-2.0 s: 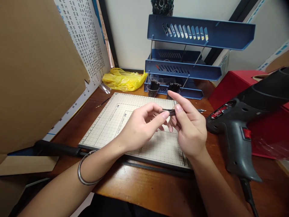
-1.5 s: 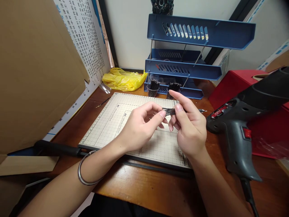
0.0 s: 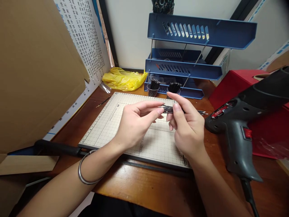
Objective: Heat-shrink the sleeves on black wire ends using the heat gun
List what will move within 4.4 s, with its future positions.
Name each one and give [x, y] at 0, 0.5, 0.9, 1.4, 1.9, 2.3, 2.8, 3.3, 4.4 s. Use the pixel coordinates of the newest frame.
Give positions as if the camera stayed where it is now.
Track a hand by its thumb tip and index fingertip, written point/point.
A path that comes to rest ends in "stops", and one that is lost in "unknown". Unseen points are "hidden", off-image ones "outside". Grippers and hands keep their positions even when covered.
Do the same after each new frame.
bundle of black wires: [169, 110] [169, 111] [169, 113] [170, 113] [169, 113] [172, 111] [167, 112] [170, 102] [177, 85]
left hand: [167, 110]/[166, 104] [171, 112]/[165, 103] [170, 113]/[167, 109] [171, 112]/[167, 112] [168, 110]/[166, 109] [167, 110]/[168, 116] [174, 114]/[170, 112] [163, 102]/[158, 105] [171, 122]/[162, 129]
right hand: [175, 105]/[167, 94] [174, 104]/[167, 93] [173, 104]/[165, 95] [172, 105]/[164, 95] [173, 103]/[166, 93] [177, 101]/[170, 92] [170, 103]/[163, 96] [179, 98]/[181, 89] [182, 79]/[181, 79]

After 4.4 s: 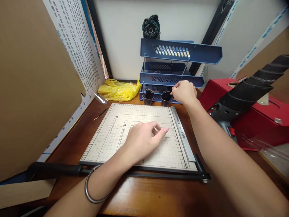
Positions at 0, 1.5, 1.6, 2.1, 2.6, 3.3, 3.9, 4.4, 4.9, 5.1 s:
clear plastic cup of black wires: [148, 97] [147, 97] [146, 97] [142, 100] [146, 115] [153, 118] [152, 119] [148, 115] [142, 114] [142, 114]
bundle of black wires: hidden hidden hidden hidden hidden hidden hidden [161, 103] [168, 100] [160, 110]
left hand: [169, 128]/[162, 135] [170, 133]/[164, 128] [169, 133]/[163, 128] [150, 112]/[135, 98] [158, 120]/[147, 101] [161, 126]/[152, 105] [160, 126]/[152, 105] [156, 123]/[147, 103] [149, 119]/[140, 101] [150, 119]/[139, 101]
right hand: [173, 89]/[172, 89] [149, 99]/[154, 96] [150, 100]/[152, 98] [147, 98]/[152, 101] [149, 110]/[148, 108] [158, 116]/[161, 120] [155, 110]/[162, 113] [164, 94]/[169, 96] [172, 89]/[176, 92] [163, 101]/[167, 103]

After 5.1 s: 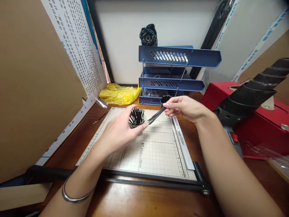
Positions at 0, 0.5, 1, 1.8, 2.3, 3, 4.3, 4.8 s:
bundle of black wires: [156, 115] [158, 131] [158, 132] [157, 132] [152, 133] [157, 134] stops
right hand: [160, 105]/[164, 107] [165, 124]/[168, 129] [171, 127]/[170, 125] [158, 134]/[154, 132] [157, 133]/[157, 136] [155, 115]/[155, 120] [144, 117]/[141, 118] [158, 108]/[149, 103]

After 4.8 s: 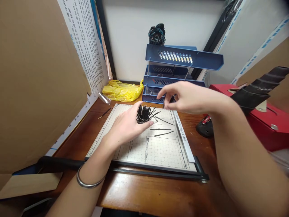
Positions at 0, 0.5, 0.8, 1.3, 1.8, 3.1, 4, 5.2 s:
clear plastic cup of black wires: [144, 116] [144, 116] [145, 115] [144, 115] [144, 115] [146, 107] [148, 110] [146, 110]
left hand: [153, 121]/[143, 102] [153, 122]/[146, 103] [153, 122]/[144, 102] [152, 121]/[145, 102] [153, 122]/[145, 103] [150, 113]/[145, 88] [155, 118]/[142, 88] [149, 115]/[142, 88]
right hand: [165, 106]/[156, 101] [151, 111]/[151, 110] [156, 119]/[153, 114] [159, 119]/[159, 121] [162, 123]/[161, 121] [161, 109]/[156, 108] [157, 118]/[154, 120] [151, 111]/[145, 112]

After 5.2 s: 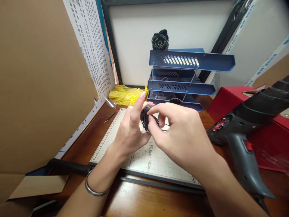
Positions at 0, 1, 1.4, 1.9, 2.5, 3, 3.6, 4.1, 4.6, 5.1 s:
clear plastic cup of black wires: [147, 118] [148, 117] [145, 116] [148, 97] [150, 101] [152, 100] [151, 103] stops
bundle of black wires: [168, 134] [168, 134] [168, 134] [168, 134] [168, 134] [168, 134] [171, 134] [169, 144] [172, 138] [174, 145]
single black wire: hidden [150, 108] [178, 104] [171, 122] [169, 124] [168, 124] hidden hidden hidden hidden
left hand: [152, 121]/[143, 96] [159, 122]/[143, 90] [157, 123]/[144, 93] [152, 100]/[146, 85] [156, 103]/[147, 99] [161, 104]/[147, 102] [176, 143]/[172, 128] [169, 141]/[171, 145] [176, 145]/[166, 138] [173, 150]/[172, 139]
right hand: [153, 117]/[147, 118] [164, 106]/[159, 110] [188, 101]/[189, 104] [180, 120]/[179, 123] [178, 126]/[177, 127] [180, 126]/[176, 128] [184, 135]/[178, 136] [186, 131]/[182, 133] stops

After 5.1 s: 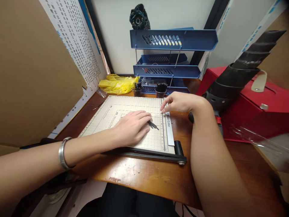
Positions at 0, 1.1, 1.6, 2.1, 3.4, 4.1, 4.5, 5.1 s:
bundle of black wires: [153, 125] [155, 122] [152, 123] [154, 123] [158, 125] stops
left hand: [149, 127]/[152, 120] [172, 139]/[159, 120] [171, 144]/[156, 121] [171, 141]/[159, 121] [154, 125]/[154, 125] [152, 123]/[153, 126] [152, 123]/[156, 126] [152, 123]/[151, 125]
right hand: [164, 111]/[162, 113] [161, 112]/[160, 112] [160, 109]/[160, 107] [167, 109]/[169, 102] [162, 128]/[163, 103] [160, 126]/[164, 103] [160, 128]/[163, 103] [162, 126]/[163, 104]

